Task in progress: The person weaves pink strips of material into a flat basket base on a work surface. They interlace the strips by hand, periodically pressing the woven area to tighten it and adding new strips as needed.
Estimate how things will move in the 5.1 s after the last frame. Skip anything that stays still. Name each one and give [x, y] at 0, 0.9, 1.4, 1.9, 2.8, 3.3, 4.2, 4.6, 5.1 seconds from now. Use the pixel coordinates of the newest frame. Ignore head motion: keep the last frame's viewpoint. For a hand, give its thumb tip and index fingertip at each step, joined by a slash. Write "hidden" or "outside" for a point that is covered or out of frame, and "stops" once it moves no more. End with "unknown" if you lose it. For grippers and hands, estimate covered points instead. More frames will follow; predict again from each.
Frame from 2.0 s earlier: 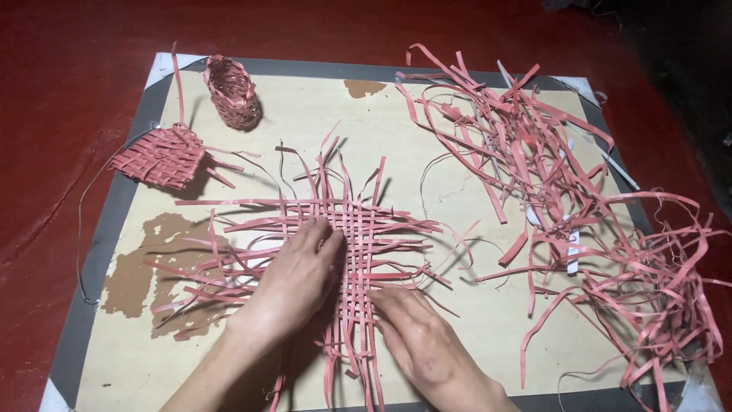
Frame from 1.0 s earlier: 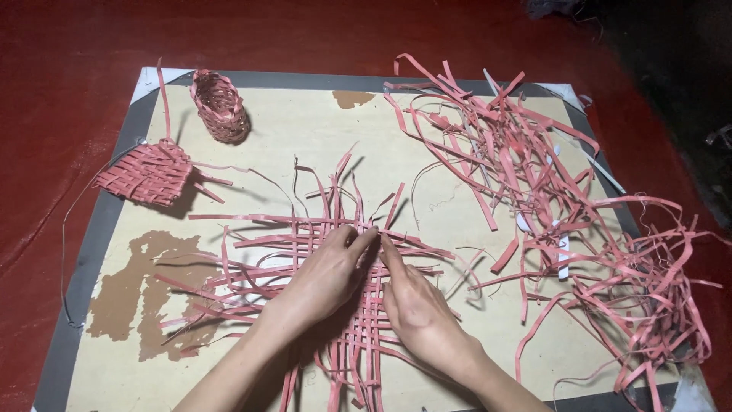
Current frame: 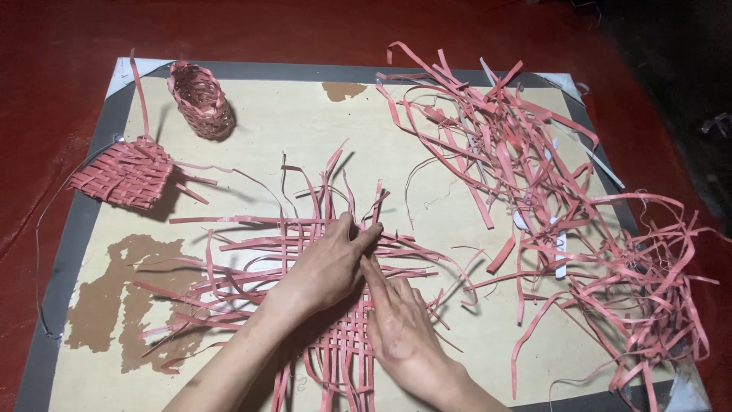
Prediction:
left hand: [365, 258]/[377, 224] [372, 278]/[381, 221] [275, 255]/[288, 208] [290, 253]/[295, 211] [287, 262]/[298, 212] [285, 263]/[300, 212] [244, 240]/[255, 240] [229, 233]/[233, 226] [254, 200]/[258, 209]
right hand: [372, 316]/[365, 260] [386, 296]/[376, 248] [330, 283]/[335, 231] [333, 259]/[336, 214] [327, 263]/[333, 212] [327, 265]/[338, 216] [335, 269]/[315, 224] [340, 265]/[313, 223] [353, 275]/[315, 216]

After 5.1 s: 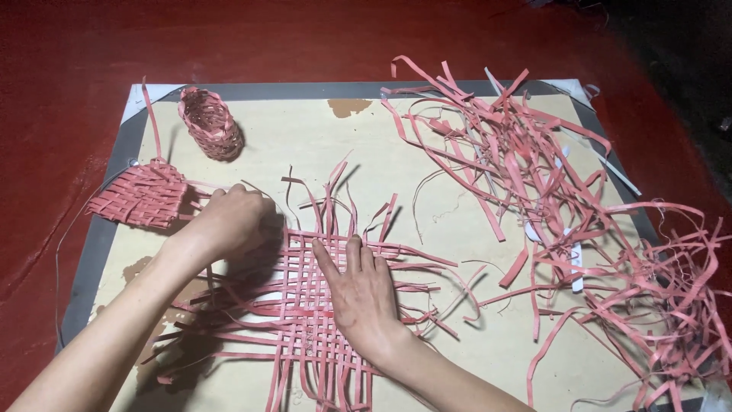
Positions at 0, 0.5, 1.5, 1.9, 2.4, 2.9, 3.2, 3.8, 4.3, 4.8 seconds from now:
flat woven pink basket base: [321, 298] [321, 298] [321, 298] [321, 298] [321, 298] [321, 298] [321, 298] [321, 298] [324, 305] [349, 323]
left hand: [256, 223]/[261, 230] [263, 239]/[274, 245] [272, 246]/[267, 247] [264, 252]/[272, 248] [273, 230]/[281, 228] [278, 234]/[287, 244] [281, 234]/[288, 245] outside [210, 385]/[233, 351] [257, 310]/[274, 276]
right hand: [357, 295]/[318, 236] [358, 297]/[325, 232] [355, 297]/[318, 238] [357, 302]/[317, 240] [351, 287]/[325, 235] [353, 289]/[326, 238] [351, 293]/[325, 237] [382, 261]/[375, 232] [385, 266]/[370, 250] [422, 357]/[416, 324]

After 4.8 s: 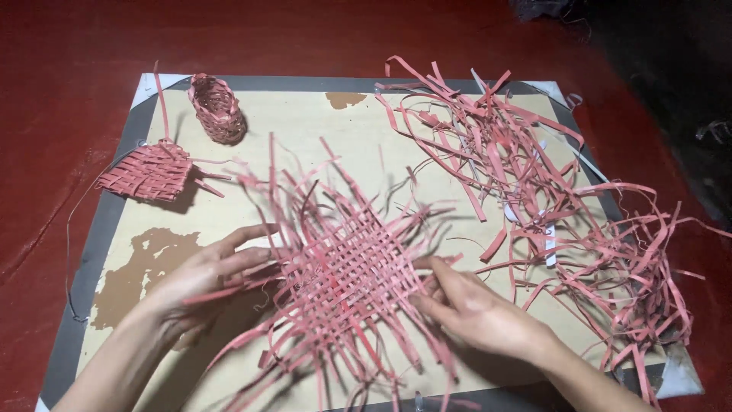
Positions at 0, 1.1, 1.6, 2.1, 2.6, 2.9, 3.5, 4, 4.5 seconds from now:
tangled pile of pink strips: [540, 207] [540, 207] [540, 207] [540, 207] [540, 207] [540, 207] [540, 207] [540, 207] [565, 209]
left hand: [267, 254]/[280, 232] [359, 284]/[346, 240] [294, 286]/[326, 274] [311, 351]/[316, 333] [311, 347]/[316, 335] [315, 342]/[318, 332] [285, 365]/[287, 327] [381, 316]/[387, 265] [397, 291]/[403, 237]
right hand: [410, 298]/[405, 276] [366, 269]/[369, 224] [367, 266]/[372, 221] [333, 300]/[326, 243] [298, 297]/[295, 246] [297, 295]/[294, 244] [342, 254]/[326, 225] [591, 269]/[569, 233] [629, 265]/[642, 222]

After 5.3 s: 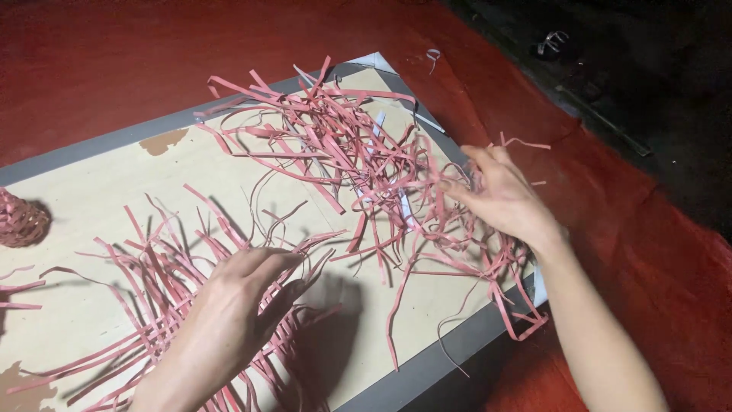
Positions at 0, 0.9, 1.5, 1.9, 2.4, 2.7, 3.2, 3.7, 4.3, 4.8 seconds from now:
long single pink strip: hidden [270, 165] [138, 309] [120, 362] [41, 363] outside outside [58, 274] [84, 272] [110, 275]
tangled pile of pink strips: [403, 183] [396, 182] [378, 178] stops
left hand: [304, 292]/[304, 266] [242, 170]/[266, 156] [122, 322]/[111, 286] outside outside unknown
right hand: [437, 186]/[464, 147] [414, 165]/[419, 170] [303, 235]/[292, 137] [333, 290]/[321, 315] [328, 235]/[323, 248] [49, 300]/[54, 307] [122, 235]/[123, 229] [202, 261]/[206, 267] [209, 256]/[204, 264] [213, 273]/[205, 261]

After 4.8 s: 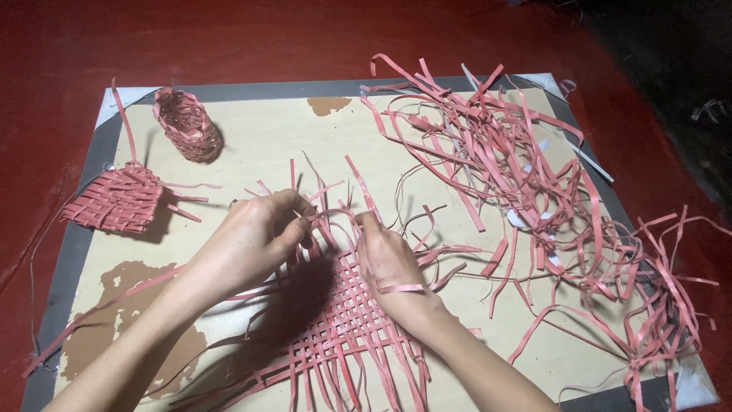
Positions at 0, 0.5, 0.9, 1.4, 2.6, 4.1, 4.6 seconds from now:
long single pink strip: [309, 219] [310, 185] [342, 200] [347, 205] [363, 192] [363, 196] [369, 198]
left hand: [299, 225]/[309, 223] [316, 186]/[308, 198] [357, 209]/[353, 224] [359, 205]/[355, 214] [365, 186]/[362, 199] [337, 201]/[347, 210] [347, 208]/[348, 214]
right hand: [368, 245]/[360, 230] [384, 322]/[361, 275] [408, 298]/[378, 250] [387, 295]/[383, 248] [387, 291]/[382, 259] stops

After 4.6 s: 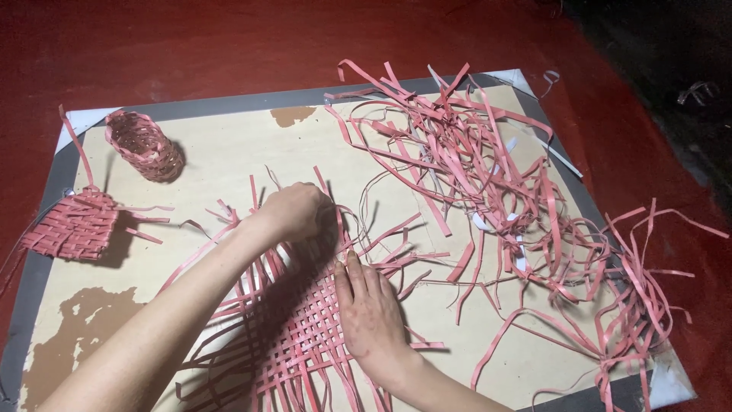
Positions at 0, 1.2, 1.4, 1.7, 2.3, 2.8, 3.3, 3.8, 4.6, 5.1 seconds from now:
long single pink strip: [329, 206] [338, 212] [339, 214] [338, 217] [333, 227] [333, 227] [332, 235] [326, 210] [326, 218] [325, 245]
left hand: [307, 217]/[309, 223] [336, 237]/[337, 221] [345, 223]/[338, 231] [345, 227]/[337, 231] [334, 236]/[333, 237] [334, 235]/[328, 237] [333, 242]/[322, 242] [315, 207]/[321, 201] [314, 221]/[323, 219] [321, 249]/[324, 243]
right hand: [356, 302]/[341, 266] [356, 299]/[341, 264] [356, 298]/[343, 263] [347, 298]/[350, 253] [343, 273]/[347, 247] [342, 274]/[345, 238] [338, 270]/[335, 243] [336, 265]/[332, 254] stops

